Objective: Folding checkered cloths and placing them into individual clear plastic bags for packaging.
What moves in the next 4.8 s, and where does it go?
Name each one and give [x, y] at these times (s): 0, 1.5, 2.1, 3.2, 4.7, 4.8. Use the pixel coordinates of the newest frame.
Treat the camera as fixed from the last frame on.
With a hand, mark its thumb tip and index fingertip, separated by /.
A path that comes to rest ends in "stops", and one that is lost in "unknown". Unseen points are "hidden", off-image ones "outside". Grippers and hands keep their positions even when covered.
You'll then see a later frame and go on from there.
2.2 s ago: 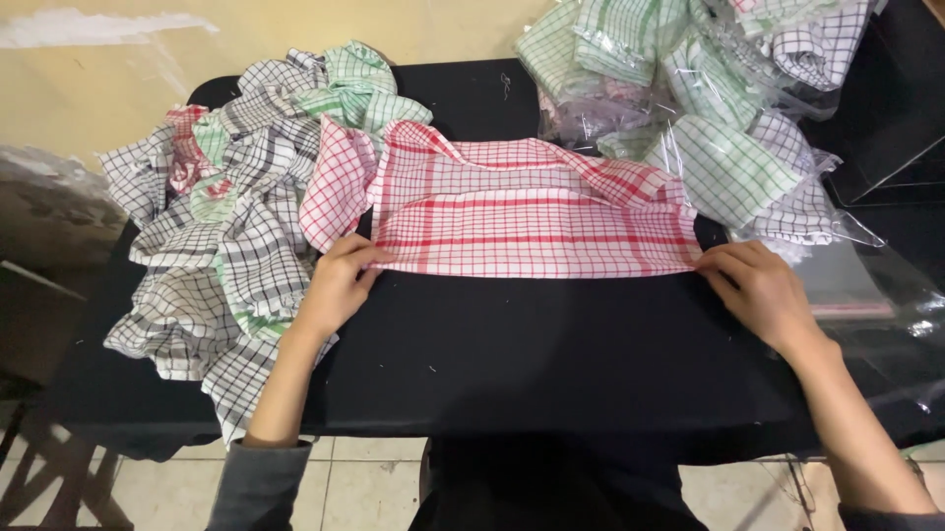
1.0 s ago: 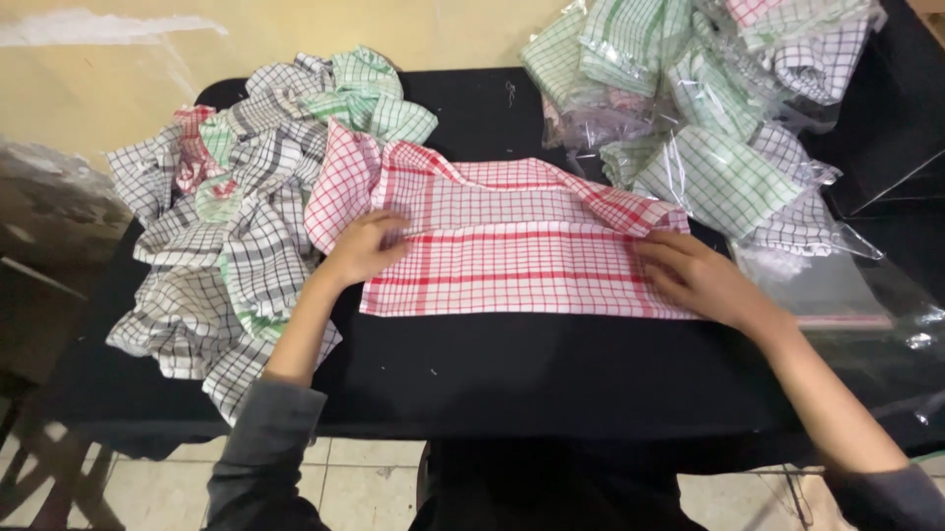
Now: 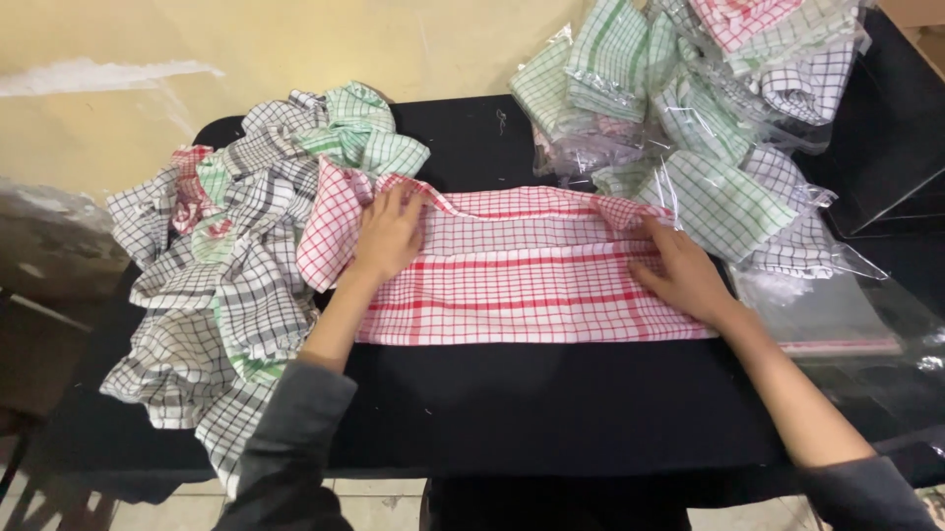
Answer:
red and white checkered cloth: [532, 268] [538, 288] [535, 294] [525, 300] [474, 293] [472, 293]
left hand: [418, 234]/[427, 200] [388, 302]/[390, 288] [380, 338]/[377, 330] [537, 262]/[548, 265] [543, 288]/[554, 255] [546, 288]/[553, 262]
right hand: [630, 270]/[641, 220] [686, 237]/[685, 239] [681, 297]/[673, 296] [623, 284]/[640, 243] [550, 315]/[545, 269] [548, 317]/[546, 268]

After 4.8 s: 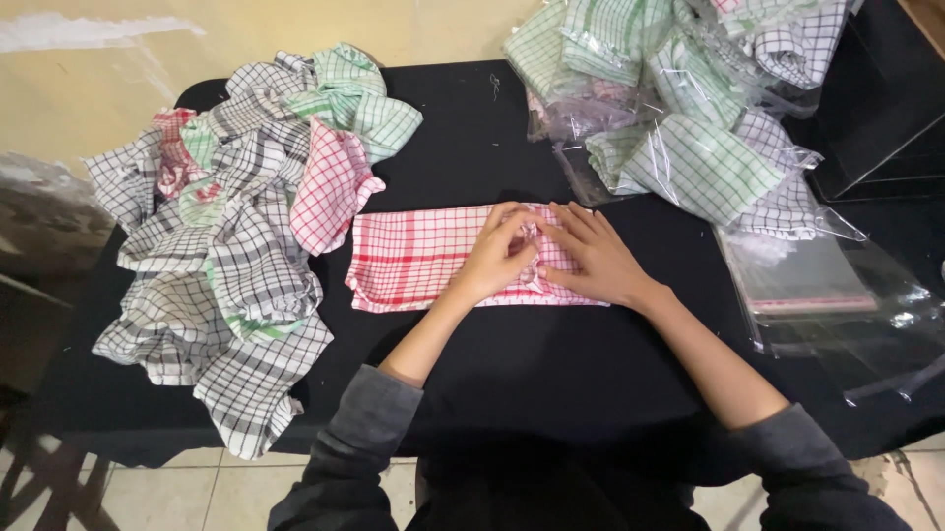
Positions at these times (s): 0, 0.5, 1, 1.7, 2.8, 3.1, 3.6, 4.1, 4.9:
red and white checkered cloth: [465, 255] [466, 256] [466, 255] [469, 252] [521, 257] [492, 257] [475, 254] [473, 253] [462, 252]
left hand: [538, 250]/[545, 224] [539, 251]/[548, 226] [543, 251]/[551, 228] [524, 270]/[532, 231] [541, 232]/[549, 222] [525, 205]/[537, 218] [491, 210]/[491, 193] [472, 217]/[474, 187] [530, 224]/[518, 239]
right hand: [540, 278]/[538, 230] [540, 277]/[540, 230] [542, 275]/[540, 230] [567, 235]/[583, 198] [615, 203]/[620, 208] [570, 229]/[551, 217] [526, 315]/[506, 263] [532, 305]/[508, 261] [542, 280]/[532, 265]

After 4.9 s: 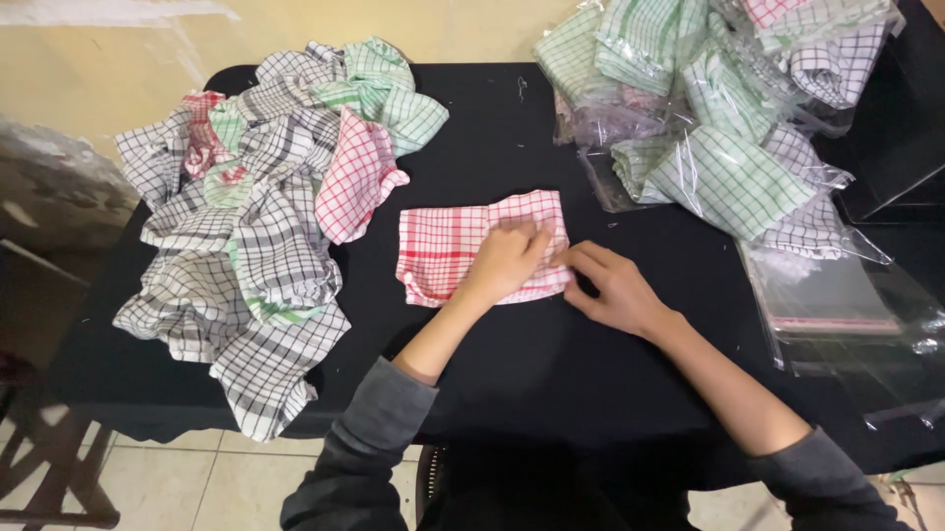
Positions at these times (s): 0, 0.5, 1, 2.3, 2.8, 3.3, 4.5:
red and white checkered cloth: [480, 251] [578, 236] [538, 249] [543, 255] stops
clear plastic bag: hidden hidden hidden hidden hidden [798, 298] [631, 148]
left hand: [553, 226]/[539, 241] [498, 199]/[509, 196] [488, 175]/[504, 212] [459, 153]/[461, 154] [494, 161]/[509, 160] [474, 193]/[487, 199] [594, 267]/[604, 202]
right hand: [563, 283]/[554, 267] [669, 216]/[648, 192] [580, 265]/[561, 251] [408, 466]/[341, 424] [466, 441]/[419, 388] [821, 300]/[830, 259] [628, 184]/[634, 179]

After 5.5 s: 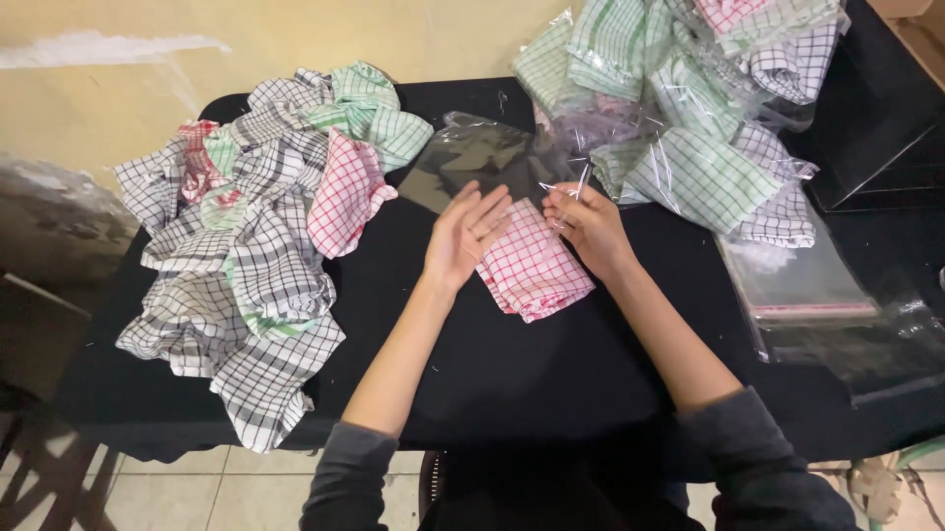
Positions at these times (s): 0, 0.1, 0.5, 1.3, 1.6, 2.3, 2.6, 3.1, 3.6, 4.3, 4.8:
red and white checkered cloth: [532, 265] [532, 265] [532, 265] [541, 260] [565, 241] [559, 237] [555, 211] [555, 199] [539, 214] [545, 204] [525, 225]
clear plastic bag: [480, 165] [480, 169] [471, 169] [443, 160] [443, 160] [454, 166] [460, 166] [474, 173] [489, 188] [493, 191] [496, 205]
left hand: [478, 196]/[482, 178] [491, 201]/[497, 184] [463, 190]/[466, 181] [417, 177]/[424, 169] [420, 177]/[427, 169] [430, 175]/[437, 170] [438, 176]/[447, 170] [458, 180]/[465, 173] [467, 185]/[475, 169] [471, 185]/[482, 175] [498, 194]/[511, 182]
right hand: [555, 195]/[554, 187] [555, 196]/[554, 190] [572, 181]/[575, 178] [539, 266]/[541, 209] [573, 242]/[572, 197] [546, 256]/[551, 237] [551, 229]/[550, 212] [561, 224]/[557, 196] [541, 237]/[528, 200] [547, 228]/[541, 189] [523, 256]/[514, 219]

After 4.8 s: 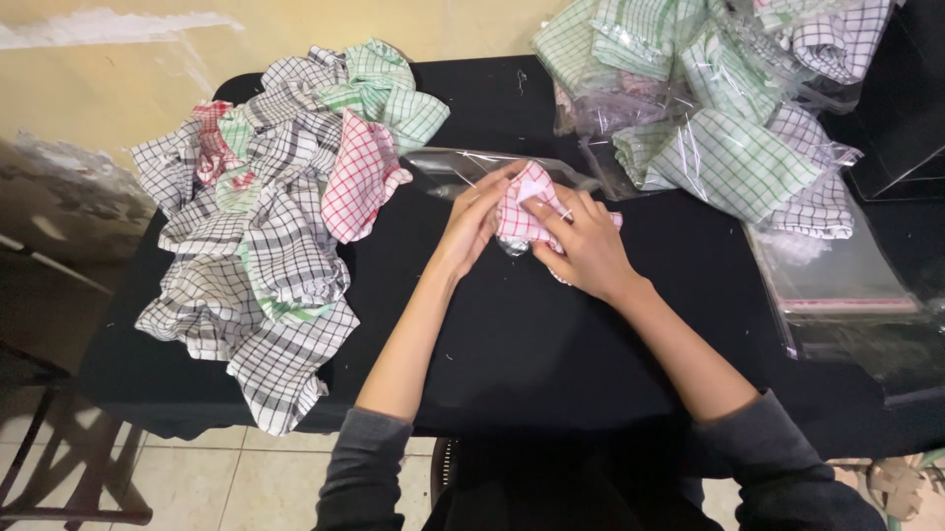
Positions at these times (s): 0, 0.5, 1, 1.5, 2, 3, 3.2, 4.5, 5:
red and white checkered cloth: [539, 211] [549, 201] [513, 193] [519, 181] [528, 178] [524, 197] [524, 198] [524, 177] [467, 168]
clear plastic bag: [509, 189] [519, 187] [491, 171] [498, 162] [512, 167] [515, 170] [516, 172] [526, 189] [474, 174]
left hand: [512, 178]/[526, 166] [536, 194]/[537, 165] [487, 183]/[486, 178] [508, 177]/[507, 168] [507, 182]/[510, 167] [526, 193]/[527, 187] [525, 188]/[537, 189] [529, 185]/[548, 185] [459, 166]/[471, 162]
right hand: [536, 242]/[528, 204] [538, 228]/[543, 176] [510, 260]/[516, 190] [527, 240]/[504, 210] [537, 230]/[520, 194] [507, 270]/[514, 219] [507, 271]/[515, 212] [534, 229]/[516, 202] [524, 233]/[511, 197]

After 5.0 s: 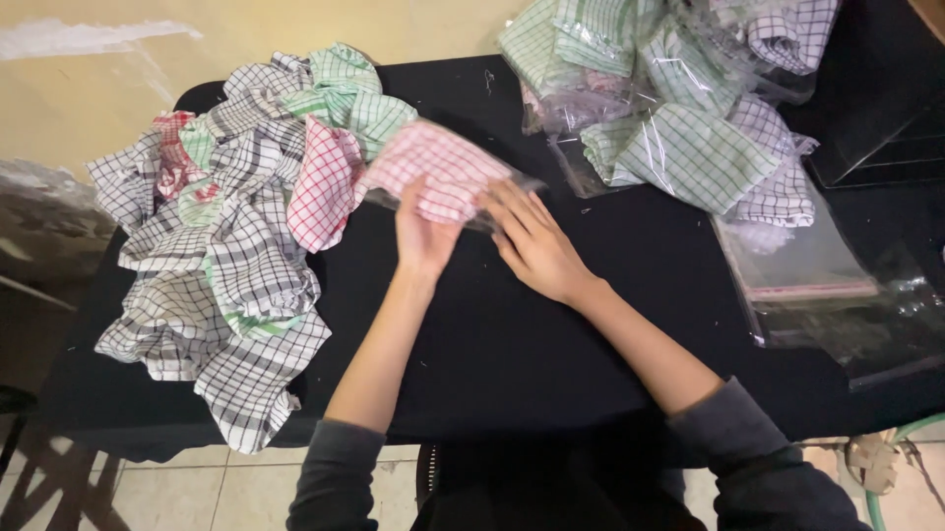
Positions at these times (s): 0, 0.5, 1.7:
red and white checkered cloth: [436, 171] [471, 170] outside
clear plastic bag: [443, 177] [476, 171] outside
left hand: [426, 171]/[440, 165] [486, 189]/[472, 173] [513, 242]/[511, 209]
right hand: [494, 235]/[479, 200] [570, 165]/[539, 155] outside

